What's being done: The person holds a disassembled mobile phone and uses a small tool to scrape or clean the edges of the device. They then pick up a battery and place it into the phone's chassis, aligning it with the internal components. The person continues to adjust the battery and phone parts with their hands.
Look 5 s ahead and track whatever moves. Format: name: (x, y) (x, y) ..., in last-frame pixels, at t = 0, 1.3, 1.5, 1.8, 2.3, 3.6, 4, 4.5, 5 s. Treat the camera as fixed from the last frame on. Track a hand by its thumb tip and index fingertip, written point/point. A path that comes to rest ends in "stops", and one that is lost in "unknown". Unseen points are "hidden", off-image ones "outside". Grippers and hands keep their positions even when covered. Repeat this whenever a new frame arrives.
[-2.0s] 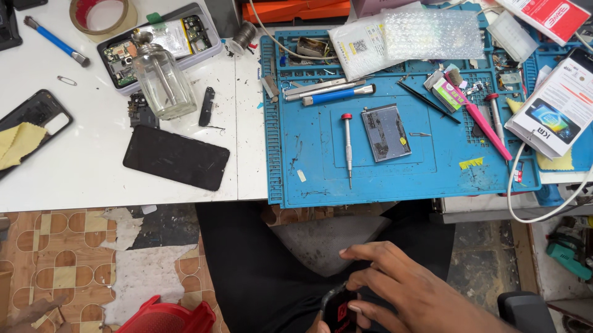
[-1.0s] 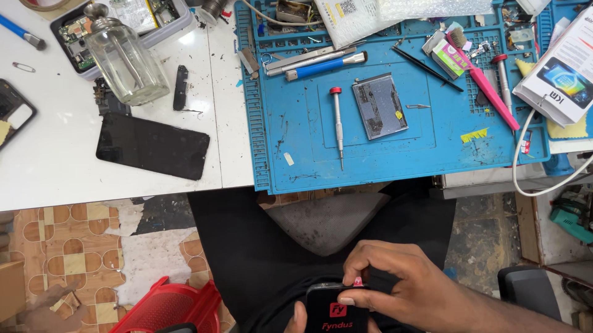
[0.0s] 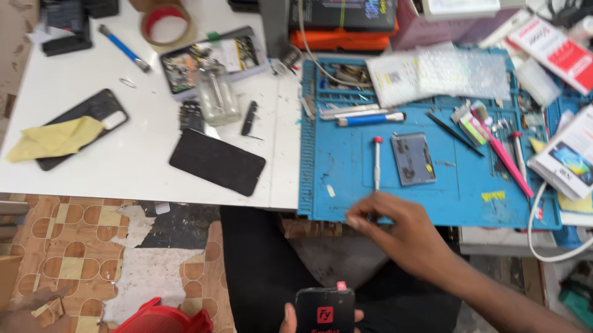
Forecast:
phone chassis with Fyndus screen: hidden (295, 285) (317, 292) (324, 296) (322, 291) (324, 294) (325, 294) (326, 294) (318, 291)
right hand: (352, 222)/(351, 215) (367, 243)/(357, 237) (383, 267)/(374, 259) (387, 267)/(380, 258) (383, 261)/(373, 256) (374, 271)/(369, 265) (375, 268)/(369, 262) stops

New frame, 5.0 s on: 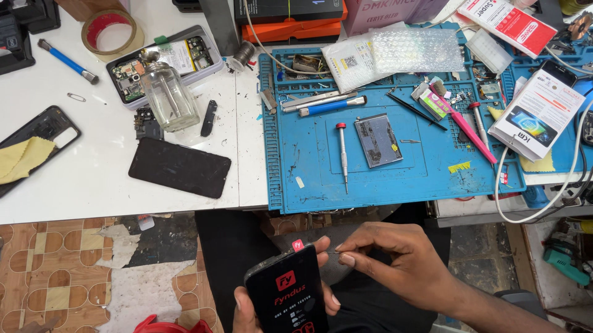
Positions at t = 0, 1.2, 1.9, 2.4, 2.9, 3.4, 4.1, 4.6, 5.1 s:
phone chassis with Fyndus screen: (290, 298) (293, 294) (306, 293) (337, 315) (338, 319) (337, 322) (338, 322) (339, 322) (325, 317)
left hand: (231, 282)/(313, 255) (239, 273)/(317, 254) (259, 279)/(325, 252) (304, 282)/(363, 280) (309, 289)/(367, 289) (301, 291)/(359, 293) (314, 292)/(367, 302) (317, 295)/(369, 308) (308, 297)/(359, 311)
right hand: (348, 261)/(343, 251) (346, 260)/(340, 251) (361, 249)/(357, 238) (358, 289)/(352, 270) (361, 294)/(355, 276) (365, 309)/(354, 287) (365, 302)/(349, 277) (368, 306)/(342, 286) (359, 314)/(326, 276)

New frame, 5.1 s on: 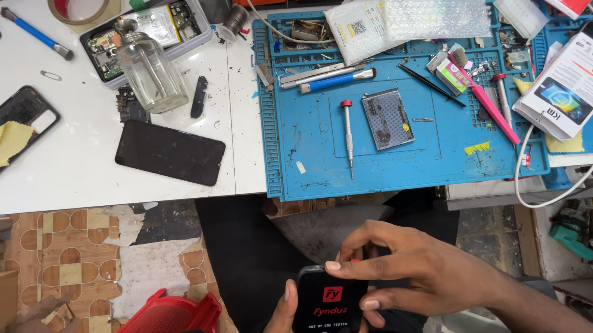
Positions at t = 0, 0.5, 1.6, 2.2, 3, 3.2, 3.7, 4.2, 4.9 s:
phone chassis with Fyndus screen: (329, 305) (345, 312) outside outside outside outside outside outside outside
left hand: (311, 286)/(364, 298) (327, 292)/(378, 310) (331, 331)/(354, 319) outside/(341, 322) outside/(343, 326) outside outside outside outside
right hand: (365, 308)/(329, 269) (367, 280)/(351, 275) (370, 325)/(355, 324) (362, 321)/(348, 321) (370, 329)/(351, 327) (368, 331)/(351, 331) outside outside outside

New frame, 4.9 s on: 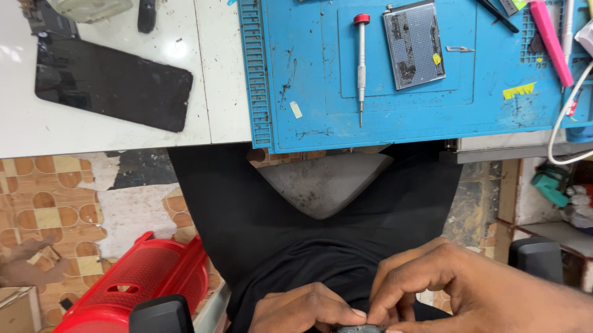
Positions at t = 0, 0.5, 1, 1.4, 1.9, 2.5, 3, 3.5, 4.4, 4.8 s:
phone chassis with Fyndus screen: (359, 329) (363, 331) (363, 332) (357, 329) (358, 318) (355, 306) (345, 304) (347, 298) (331, 276) (331, 270)
left hand: (350, 323)/(354, 313) (362, 326)/(359, 316) (366, 325)/(361, 317) (358, 322)/(358, 312) (359, 314)/(344, 300) (344, 294)/(337, 280) (333, 283)/(329, 273) (300, 266)/(359, 257) (291, 239)/(357, 252) (297, 236)/(364, 255)
right hand: outside outside/(381, 329) outside/(380, 330) (379, 330)/(382, 330) (396, 316)/(384, 303) (383, 302)/(372, 291) (376, 290)/(371, 283) (378, 285)/(371, 274) (357, 250)/(353, 235) (349, 249)/(352, 235)

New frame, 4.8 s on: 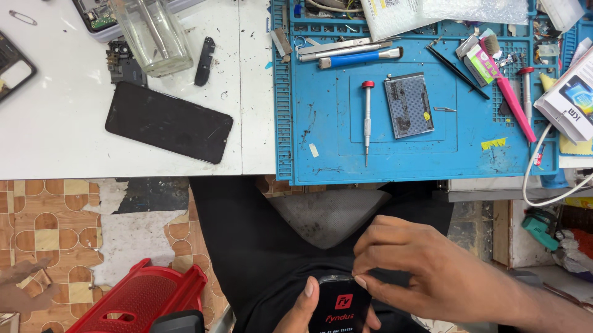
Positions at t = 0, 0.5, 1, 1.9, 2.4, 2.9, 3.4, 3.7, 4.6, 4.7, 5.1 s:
phone chassis with Fyndus screen: (340, 309) (340, 308) (310, 284) (373, 168) (345, 194) (351, 206) (353, 219) (352, 224) (371, 291) (371, 291) (369, 286)
left hand: (309, 274)/(370, 295) (311, 271)/(374, 297) (268, 237)/(341, 252) (307, 154)/(344, 151) (358, 195)/(336, 163) (360, 208)/(356, 191) (359, 225)/(354, 211) (360, 232)/(352, 216) (365, 294)/(377, 277) (364, 295)/(378, 277) (372, 282)/(374, 264)
right hand: (362, 288)/(363, 276) (369, 271)/(368, 261) (350, 138)/(347, 111) (381, 220)/(386, 181) (376, 219)/(353, 200) (367, 231)/(355, 210) (369, 241)/(357, 222) (370, 247)/(360, 225) (396, 288)/(374, 256) (395, 286)/(373, 255) (381, 280)/(375, 250)

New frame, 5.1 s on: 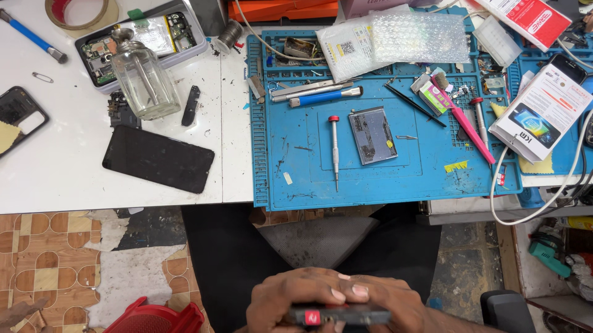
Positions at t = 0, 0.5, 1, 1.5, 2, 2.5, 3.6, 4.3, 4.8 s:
phone chassis with Fyndus screen: (339, 318) (325, 270) (322, 266) (320, 260) (320, 265) (320, 270) (352, 254) (353, 291) (353, 295)
left hand: (331, 312)/(335, 295) (329, 273)/(322, 262) (331, 271)/(321, 256) (327, 256)/(325, 240) (332, 267)/(325, 254) (331, 274)/(325, 259) (339, 260)/(331, 230) (346, 274)/(346, 242) (350, 287)/(349, 247)
right hand: (358, 313)/(351, 282) (350, 297)/(340, 276) (348, 294)/(338, 274) (347, 292)/(336, 268) (345, 292)/(337, 269) (346, 296)/(335, 272) (368, 234)/(375, 204) (357, 278)/(351, 251) (361, 289)/(352, 266)

